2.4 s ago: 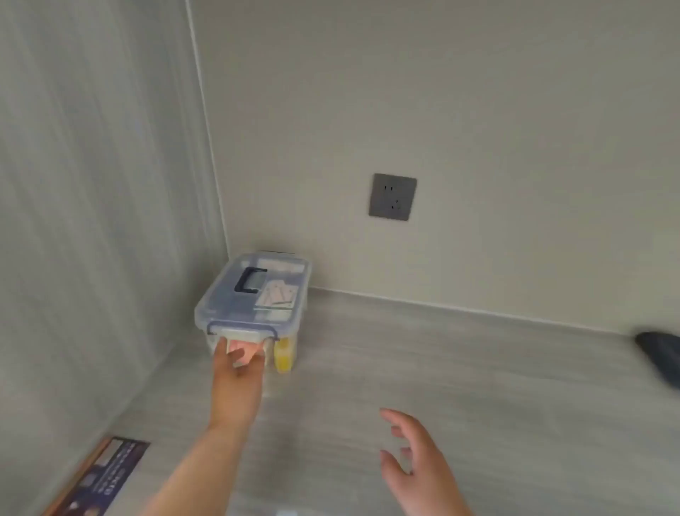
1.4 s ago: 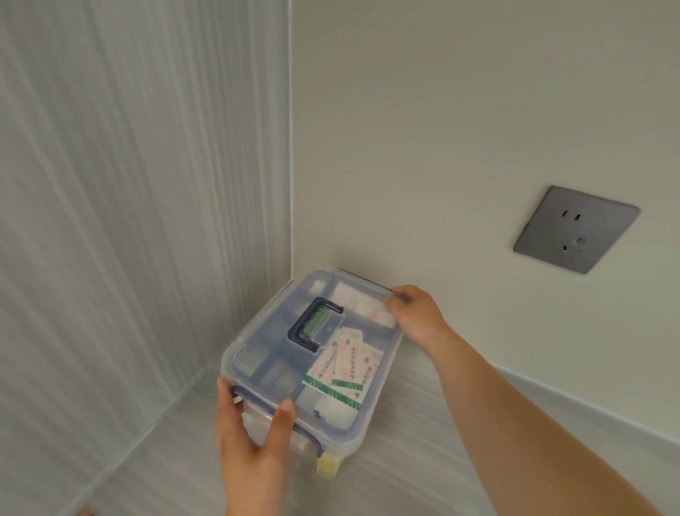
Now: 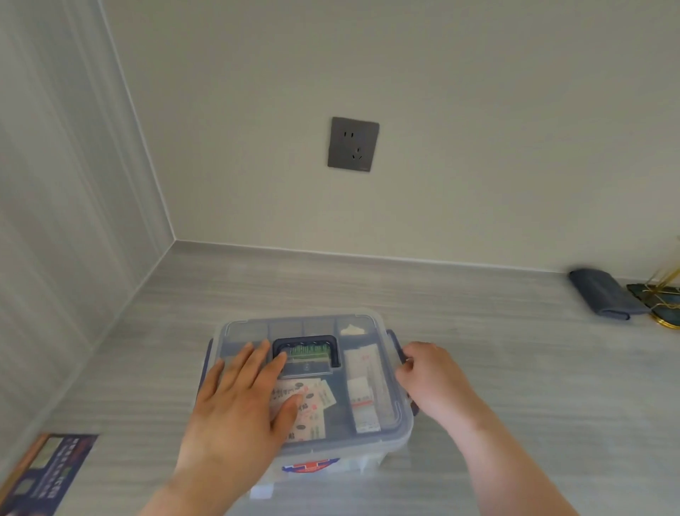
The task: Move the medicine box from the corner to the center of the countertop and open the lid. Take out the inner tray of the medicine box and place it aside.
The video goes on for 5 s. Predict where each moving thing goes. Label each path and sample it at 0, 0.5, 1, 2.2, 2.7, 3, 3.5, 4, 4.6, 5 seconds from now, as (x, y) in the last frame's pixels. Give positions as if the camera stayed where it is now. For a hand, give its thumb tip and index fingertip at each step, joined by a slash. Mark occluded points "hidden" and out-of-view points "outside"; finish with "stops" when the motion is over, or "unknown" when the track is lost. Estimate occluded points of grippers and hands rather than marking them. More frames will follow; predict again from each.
clear plastic medicine box: (308, 415) (317, 415) (317, 415) (317, 415) (317, 415) (317, 415) (317, 415) (317, 415) (313, 419) (260, 458)
clear lid with dark handle: (308, 378) (310, 378) (310, 378) (303, 382) (303, 297) (306, 253) (301, 294) stops
blue-gray compartment tray: (308, 384) (313, 385) (313, 385) (313, 385) (313, 385) (313, 385) (313, 385) (313, 385) (309, 380) (253, 419)
left hand: (291, 400)/(285, 328) (257, 383)/(261, 366) (198, 383)/(191, 348) (257, 471)/(180, 383) (202, 442)/(195, 369) (254, 417)/(224, 361) (250, 408)/(222, 359) (250, 422)/(222, 367) (224, 378)/(217, 339) (158, 444)/(165, 431)
right hand: (409, 362)/(405, 377) (292, 353)/(289, 312) (242, 396)/(251, 358) (303, 332)/(293, 326) (316, 253)/(305, 255) (313, 216)/(306, 217) (308, 274)/(302, 280) (302, 275)/(293, 263) (354, 365)/(363, 325) (310, 380)/(304, 363)

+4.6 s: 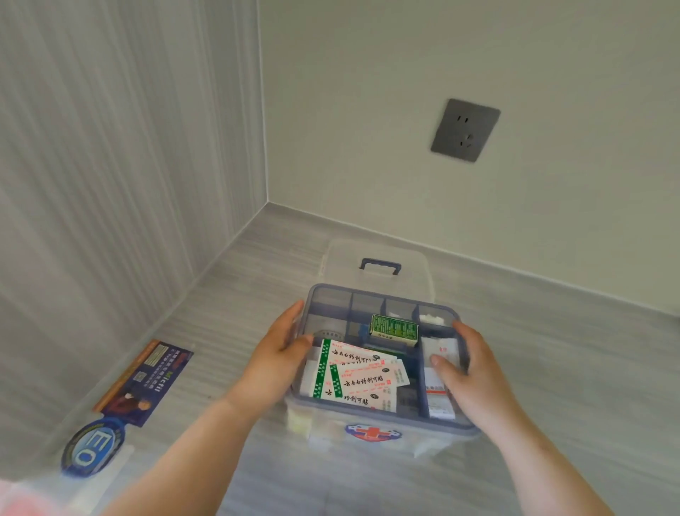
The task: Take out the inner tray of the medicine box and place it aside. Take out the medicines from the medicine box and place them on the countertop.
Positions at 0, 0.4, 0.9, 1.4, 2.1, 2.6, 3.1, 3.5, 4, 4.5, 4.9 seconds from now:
clear plastic medicine box: (380, 394) (334, 412) (328, 396) stops
blue-gray compartment tray: (382, 356) (331, 376) (324, 377) (326, 370) (463, 318) (530, 409) (496, 413) (494, 411) (505, 402) stops
blue medicine carton: hidden hidden hidden hidden (345, 357) (345, 357) (345, 357) (345, 357) (337, 358) (327, 356) (410, 296)
left hand: (307, 333)/(305, 297) (250, 373)/(262, 364) (255, 376)/(253, 378) (257, 360)/(257, 373) (351, 405)/(335, 382) (407, 454)/(389, 451) (442, 444)/(383, 448) (399, 440)/(355, 448) (304, 407)/(300, 422) (295, 427)/(290, 425) (341, 395)/(314, 415)
right hand: (430, 354)/(444, 318) (385, 357)/(383, 339) (351, 359)/(345, 338) (350, 351)/(345, 336) (482, 321)/(478, 306) (551, 405)/(543, 391) (510, 407)/(499, 391) (507, 401)/(502, 386) (346, 376)/(330, 340) (334, 362)/(319, 341) (428, 320)/(415, 285)

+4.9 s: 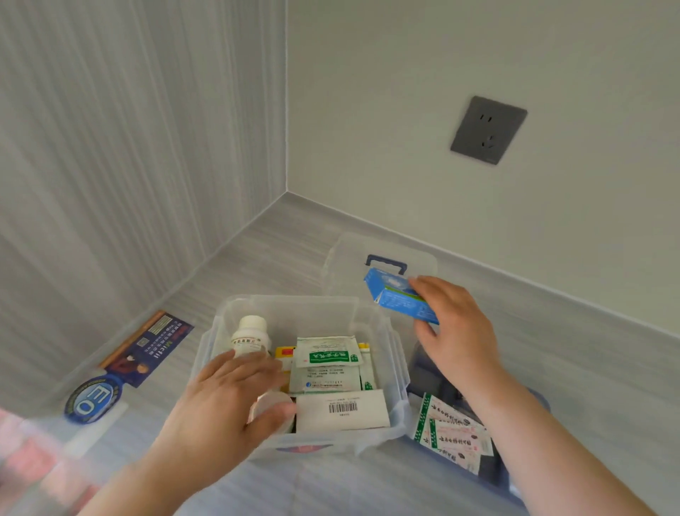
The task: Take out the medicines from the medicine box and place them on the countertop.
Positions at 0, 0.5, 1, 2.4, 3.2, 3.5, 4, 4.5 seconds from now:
clear plastic medicine box: (303, 372) (284, 364) (247, 362) stops
blue medicine carton: (403, 296) (397, 334) (369, 348) hidden (381, 351) stops
bunch of white and green sachets: (328, 365) (328, 365) (328, 365) (262, 351) (367, 277) (384, 354) (366, 382) (366, 382)
yellow medicine carton: (319, 360) (319, 360) (319, 360) (319, 360) (319, 360) (319, 360) (319, 360) (255, 350)
left hand: (306, 382)/(287, 400) (320, 407)/(284, 406) (272, 428)/(257, 352) (272, 454)/(261, 414) (275, 414)/(263, 413) (287, 436)/(264, 416) (227, 393)/(232, 404) (220, 396)/(226, 411)
right hand: (416, 322)/(407, 284) (416, 348)/(403, 308) (373, 345)/(368, 311) (267, 366)/(251, 336) (370, 268)/(366, 258) (379, 348)/(376, 337) (256, 329)/(239, 310) (262, 346)/(260, 329)

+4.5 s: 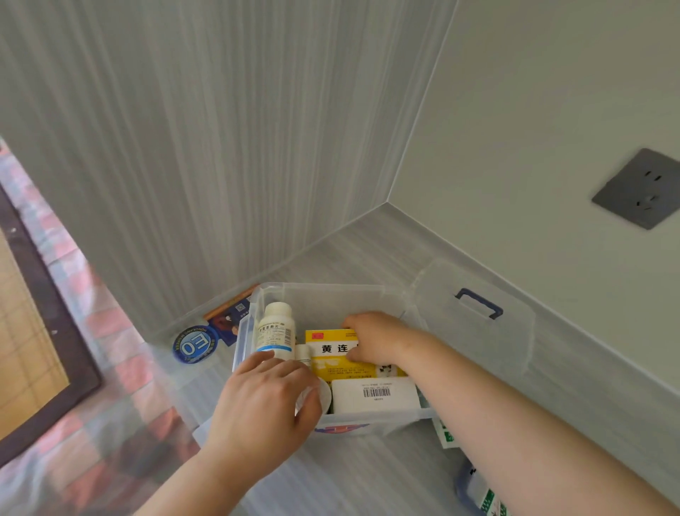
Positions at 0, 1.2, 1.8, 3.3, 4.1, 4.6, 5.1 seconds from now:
yellow medicine carton: (348, 353) outside (400, 501) stops
green and white medicine carton: hidden (358, 369) (358, 369) (350, 361) (467, 391) outside outside
silver blister pack: hidden hidden hidden hidden (432, 339) outside outside
left hand: (315, 387)/(311, 401) (315, 391)/(306, 403) (314, 389)/(305, 407) (313, 384)/(303, 408) (396, 359)/(411, 358) outside outside
right hand: (345, 349)/(344, 331) (418, 497)/(404, 466) (425, 430)/(415, 419) (340, 365)/(341, 351) (464, 380)/(461, 366) outside outside

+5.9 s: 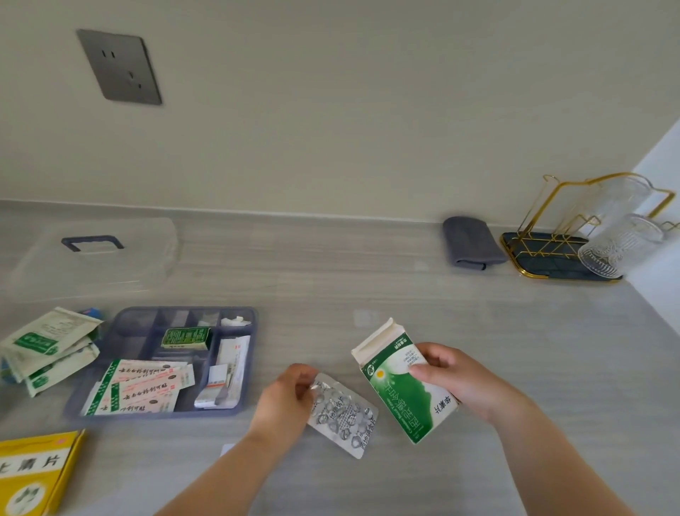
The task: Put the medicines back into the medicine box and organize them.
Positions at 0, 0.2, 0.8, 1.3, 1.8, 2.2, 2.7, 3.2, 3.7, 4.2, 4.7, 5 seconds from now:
yellow medicine carton: (30, 476) (30, 476) (30, 476) (30, 476) (30, 476) (30, 476) (30, 476) (30, 476) (30, 476) (17, 478) (34, 461) (25, 399)
green and white medicine carton: (406, 381) (405, 375) (311, 431) (168, 418) outside outside outside outside outside stops
left hand: (306, 388)/(314, 372) (307, 377)/(314, 354) (288, 377)/(290, 370) (126, 364)/(110, 368) outside outside outside outside outside outside outside outside
right hand: (404, 369)/(397, 355) (402, 361)/(395, 336) (315, 389)/(314, 364) (164, 395)/(165, 357) outside outside outside outside outside outside outside outside

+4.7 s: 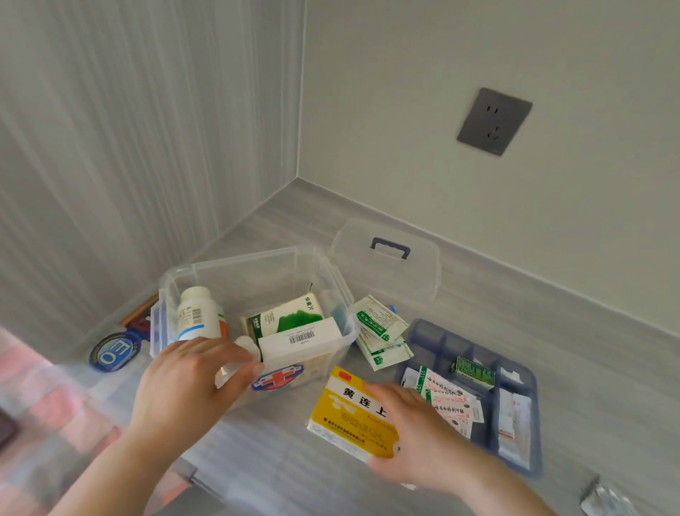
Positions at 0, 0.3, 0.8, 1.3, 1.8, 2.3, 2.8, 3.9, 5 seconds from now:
yellow medicine carton: (361, 421) (396, 378) (358, 295) (251, 281) (272, 307) (270, 306) (271, 310) (407, 463) (397, 438)
left hand: (269, 352)/(250, 371) (235, 345)/(233, 351) (230, 345)/(233, 356) (230, 343)/(235, 354) (231, 344)/(234, 357) (232, 342)/(235, 353) (232, 340)/(234, 350) (301, 355)/(282, 364) (265, 336)/(255, 359)
right hand: (360, 451)/(352, 372) (409, 409)/(379, 331) (372, 337)/(331, 262) (261, 315)/(238, 251) (286, 318)/(244, 280) (289, 314)/(249, 277) (283, 331)/(249, 290) (410, 506)/(377, 410) (364, 330)/(367, 320)

